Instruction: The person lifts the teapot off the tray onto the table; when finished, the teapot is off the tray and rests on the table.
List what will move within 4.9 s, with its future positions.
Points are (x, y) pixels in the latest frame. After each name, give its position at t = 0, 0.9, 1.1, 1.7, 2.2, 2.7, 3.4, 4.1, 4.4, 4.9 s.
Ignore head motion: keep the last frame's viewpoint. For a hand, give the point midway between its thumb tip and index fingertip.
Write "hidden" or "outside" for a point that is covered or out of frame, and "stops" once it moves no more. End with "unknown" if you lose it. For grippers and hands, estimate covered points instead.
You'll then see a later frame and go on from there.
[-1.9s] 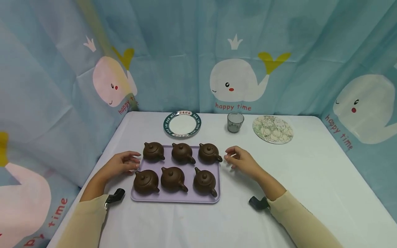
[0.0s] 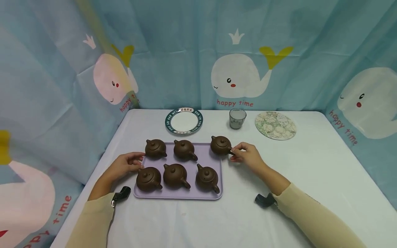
brown clay teapot: (221, 145) (235, 146) stops
brown clay teapot: (207, 178) (207, 178) (207, 178) (207, 178) (206, 178) (208, 177) (227, 156) (260, 139) (263, 142) (262, 144)
right hand: (229, 152) (242, 154) (242, 153) (228, 168) (211, 190) (215, 187) (236, 166) (268, 148) (270, 151) (270, 152)

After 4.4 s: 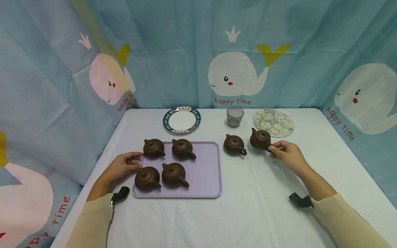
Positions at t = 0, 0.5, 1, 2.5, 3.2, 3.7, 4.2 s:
brown clay teapot: (174, 174) (174, 174) (174, 174) (174, 174) (175, 174) (183, 167) (210, 150)
right hand: (268, 148) (268, 150) (269, 148) (181, 187) (182, 187) (194, 179) (222, 161)

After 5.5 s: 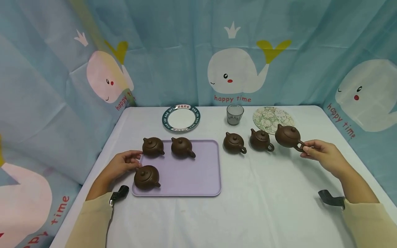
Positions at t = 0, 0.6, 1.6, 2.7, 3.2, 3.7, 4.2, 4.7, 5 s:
brown clay teapot: (182, 147) (182, 147) (182, 147) (182, 147) (181, 147) (182, 148) (195, 151) (214, 158) (223, 164)
right hand: (302, 148) (306, 152) (292, 137) (191, 148) (186, 155) (188, 156) (203, 162) (225, 171) (236, 177)

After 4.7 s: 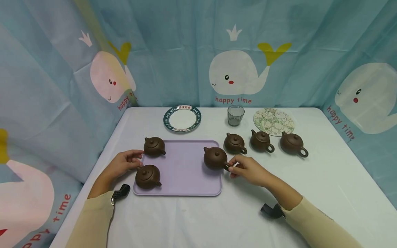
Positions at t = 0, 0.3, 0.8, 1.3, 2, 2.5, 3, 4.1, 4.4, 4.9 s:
brown clay teapot: (215, 158) (224, 164) (234, 172) stops
brown clay teapot: (148, 176) (148, 176) (148, 176) (148, 176) (148, 176) (148, 176) (147, 177) (154, 173) (169, 166) (200, 158)
right hand: (226, 171) (236, 177) (248, 184) (249, 185) (247, 171) (190, 176) (155, 185) (163, 181) (178, 175) (211, 168)

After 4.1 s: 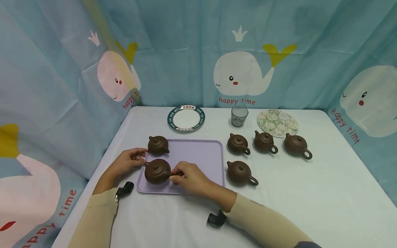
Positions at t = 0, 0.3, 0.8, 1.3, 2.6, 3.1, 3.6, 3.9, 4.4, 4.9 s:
brown clay teapot: (158, 171) (173, 164) (203, 157) (238, 154) (268, 172) stops
right hand: (166, 179) (182, 173) (214, 167) (251, 164) (282, 183) (283, 185) (274, 167) (238, 171) (189, 167) (165, 151)

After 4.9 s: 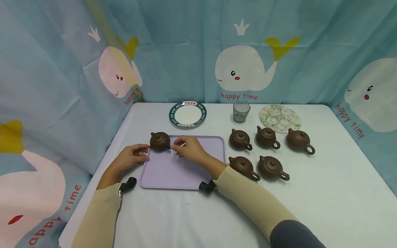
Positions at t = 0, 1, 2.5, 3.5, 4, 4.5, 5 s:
brown clay teapot: (160, 141) (162, 141) (210, 139) (268, 147) (294, 157) (301, 166) (302, 168)
right hand: (167, 147) (166, 147) (221, 145) (284, 156) (310, 169) (320, 178) (319, 180)

